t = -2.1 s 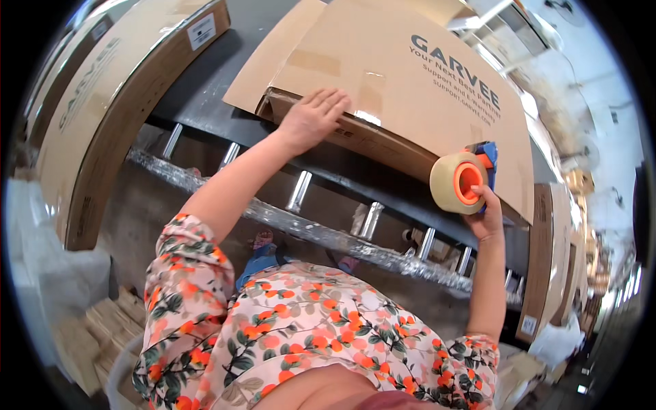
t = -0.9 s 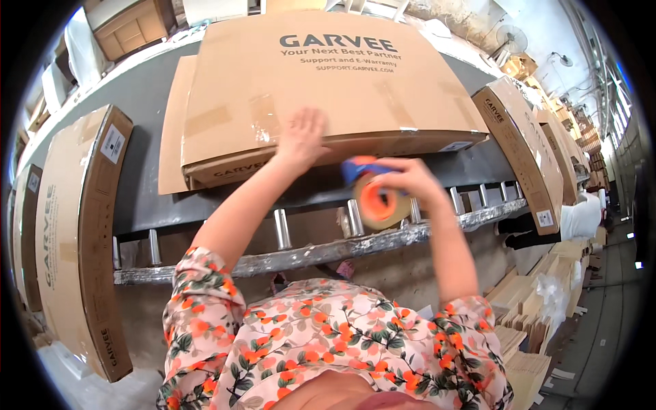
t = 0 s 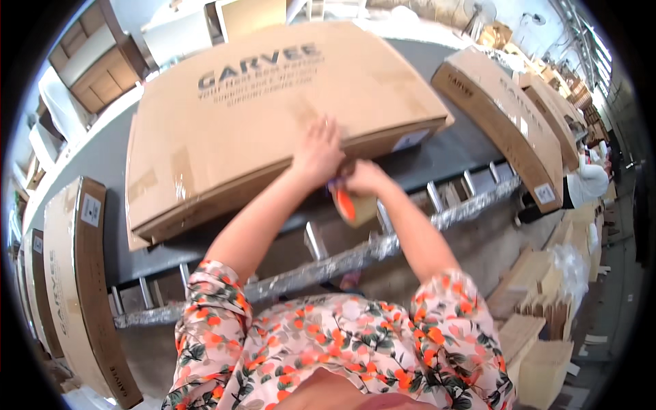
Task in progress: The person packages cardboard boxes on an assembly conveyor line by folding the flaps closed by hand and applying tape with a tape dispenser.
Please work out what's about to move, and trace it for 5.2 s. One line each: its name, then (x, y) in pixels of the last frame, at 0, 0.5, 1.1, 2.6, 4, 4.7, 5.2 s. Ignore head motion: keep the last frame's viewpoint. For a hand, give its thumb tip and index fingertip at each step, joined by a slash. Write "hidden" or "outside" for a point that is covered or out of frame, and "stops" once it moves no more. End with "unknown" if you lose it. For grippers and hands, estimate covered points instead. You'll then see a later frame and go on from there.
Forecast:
large GARVEE cardboard box: (277, 118) (285, 99) (273, 75) (235, 52) (235, 52) (235, 52) (282, 91)
blue and orange tape dispenser: (351, 198) (422, 130) (439, 143) (448, 187) (382, 201) (403, 162) (395, 140)
left hand: (340, 154)/(336, 126) (380, 136)/(380, 112) (361, 117)/(365, 93) (348, 133)/(343, 116) (338, 173)/(339, 157) (380, 83)/(371, 80) (380, 97)/(386, 85)
right hand: (334, 187)/(343, 177) (402, 114)/(416, 106) (460, 131)/(439, 133) (485, 189)/(448, 156) (396, 228)/(408, 186) (389, 190)/(417, 139) (389, 145)/(402, 119)

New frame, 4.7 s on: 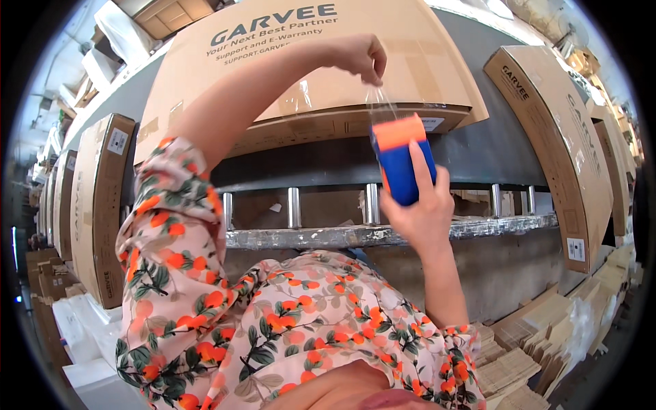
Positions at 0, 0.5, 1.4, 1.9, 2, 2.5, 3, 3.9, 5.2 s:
large GARVEE cardboard box: (292, 72) (283, 91) (251, 97) (223, 90) (223, 90) (238, 58) (251, 49) (347, 31) (384, 14)
blue and orange tape dispenser: (403, 162) (395, 140) (389, 188) (350, 172) (319, 173) (191, 125) (204, 121) (469, 110) (226, 161)
left hand: (380, 84)/(371, 81) (380, 98)/(386, 86) (348, 113)/(351, 80) (291, 140)/(314, 163) (269, 152)/(282, 164) (90, 152)/(93, 152) (89, 156)/(76, 161) (423, 113)/(423, 81) (406, 122)/(410, 98)
right hand: (389, 191)/(416, 139) (389, 146)/(401, 120) (393, 178)/(389, 160) (375, 199)/(351, 154) (343, 201)/(306, 164) (210, 147)/(174, 122) (152, 181)/(148, 167) (474, 126)/(466, 105) (454, 84)/(431, 84)

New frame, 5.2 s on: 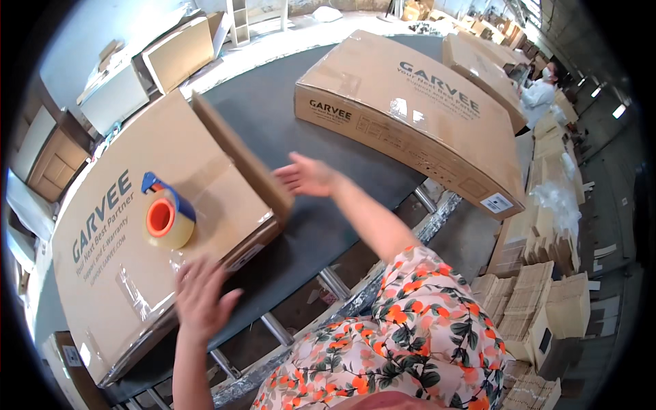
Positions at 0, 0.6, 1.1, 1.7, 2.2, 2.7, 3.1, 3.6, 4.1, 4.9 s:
large GARVEE cardboard box: (144, 231) (128, 221) (139, 244) (143, 272) (143, 313) (138, 287) (138, 285) (139, 317) (133, 368) (149, 346)
blue and orange tape dispenser: (167, 214) (167, 214) (167, 214) (167, 214) (167, 214) (167, 214) (167, 214) (167, 214) (146, 338) (282, 214)
left hand: (234, 291)/(220, 270) (285, 220)/(264, 229) (285, 240)/(280, 238) (257, 350)/(215, 334) (248, 341)/(215, 324) (225, 334)/(191, 315) (209, 340)/(178, 321) (237, 315)/(207, 297) (222, 349)/(218, 345) (223, 300)/(189, 291)
right hand: (290, 153)/(271, 175) (208, 129)/(208, 132) (167, 105)/(167, 98) (250, 198)/(253, 184) (206, 273)/(199, 237) (286, 320)/(276, 305) (354, 311)/(347, 301) (258, 396)/(267, 394) (142, 394)/(161, 384) (276, 252)/(259, 236)

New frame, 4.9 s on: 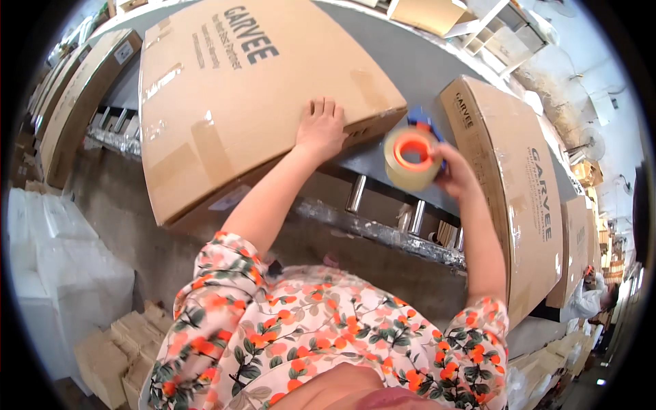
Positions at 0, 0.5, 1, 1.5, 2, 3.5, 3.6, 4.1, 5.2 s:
large GARVEE cardboard box: (251, 92) (242, 95) (226, 90) (203, 96) (197, 102) (134, 113) (140, 103) (137, 120) (239, 59)
blue and orange tape dispenser: (414, 152) (381, 153) (372, 163) (248, 160) (271, 209) (341, 185) (324, 140) (324, 217) (227, 215)
left hand: (343, 135)/(336, 104) (331, 130)/(321, 102) (340, 112)/(346, 91) (230, 164)/(208, 124) (232, 182)/(242, 136) (213, 200)/(211, 151) (207, 214)/(206, 157) (269, 176)/(275, 133) (290, 205)/(312, 191)
right hand: (433, 149)/(421, 135) (368, 161)/(382, 135) (363, 158)/(368, 138) (222, 150)/(253, 139) (253, 198)/(274, 186) (344, 162)/(314, 164) (347, 104)/(323, 112) (368, 191)/(338, 199) (245, 197)/(254, 170)

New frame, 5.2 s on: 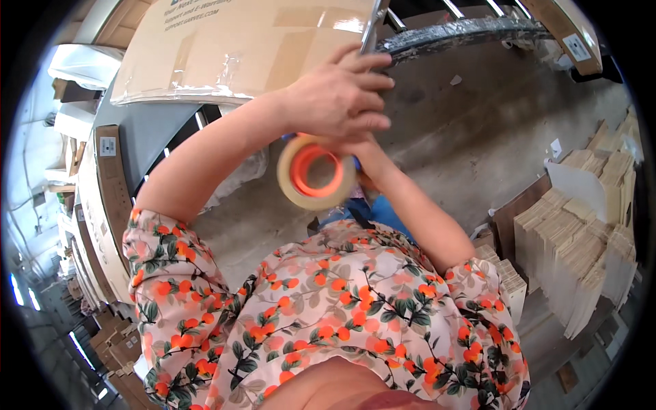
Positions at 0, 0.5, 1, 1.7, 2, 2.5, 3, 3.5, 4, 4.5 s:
large GARVEE cardboard box: (241, 36) (246, 28) (223, 49) (223, 49) (223, 49) (223, 49) (217, 52) (223, 51) (248, 39) (224, 29)
blue and orange tape dispenser: (318, 169) (356, 147) (392, 201) (388, 220) (378, 219) (381, 224) (401, 187) (305, 206) (316, 198) (423, 105)
left hand: (369, 127)/(379, 105) (296, 130)/(337, 84) (317, 158)/(324, 153) (370, 197)/(365, 177) (362, 192)/(360, 182) (348, 163)/(348, 153) (282, 146)/(278, 99) (285, 154)/(281, 102) (332, 135)/(337, 121) (344, 90)/(352, 59)
right hand: (325, 143)/(317, 122) (369, 135)/(361, 115) (426, 198)/(394, 178) (416, 224)/(403, 170) (408, 224)/(401, 166) (414, 215)/(386, 193) (430, 188)/(414, 174) (314, 206)/(322, 173) (327, 182)/(319, 171) (468, 109)/(443, 101)

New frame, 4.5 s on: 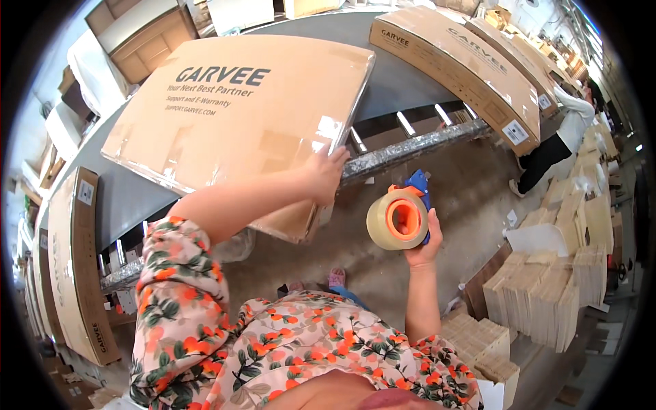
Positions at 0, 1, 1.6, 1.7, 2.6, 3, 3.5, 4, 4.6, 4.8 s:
large GARVEE cardboard box: (236, 118) (217, 118) (177, 133) (181, 127) (187, 113) (163, 152) (151, 168) (155, 178) (151, 221) (150, 238)
blue and orange tape dispenser: (402, 213) (317, 132) (197, 120) (197, 120) (197, 120) (208, 81) (186, 101) stops
left hand: (329, 193)/(337, 164) (237, 134)/(237, 122) (118, 161)/(121, 165) (105, 167)/(110, 173) (145, 285)/(153, 290) (143, 222)/(153, 226) (107, 164)/(115, 161) (101, 216)/(108, 214) unknown
right hand: (433, 208)/(413, 203) (350, 140)/(347, 125) (258, 148)/(274, 127) (281, 194)/(296, 170) (351, 41)/(356, 34) (224, 72)/(232, 63) (161, 269)/(147, 239) (225, 303)/(192, 264) (378, 266)/(388, 233) (287, 239)/(277, 224)

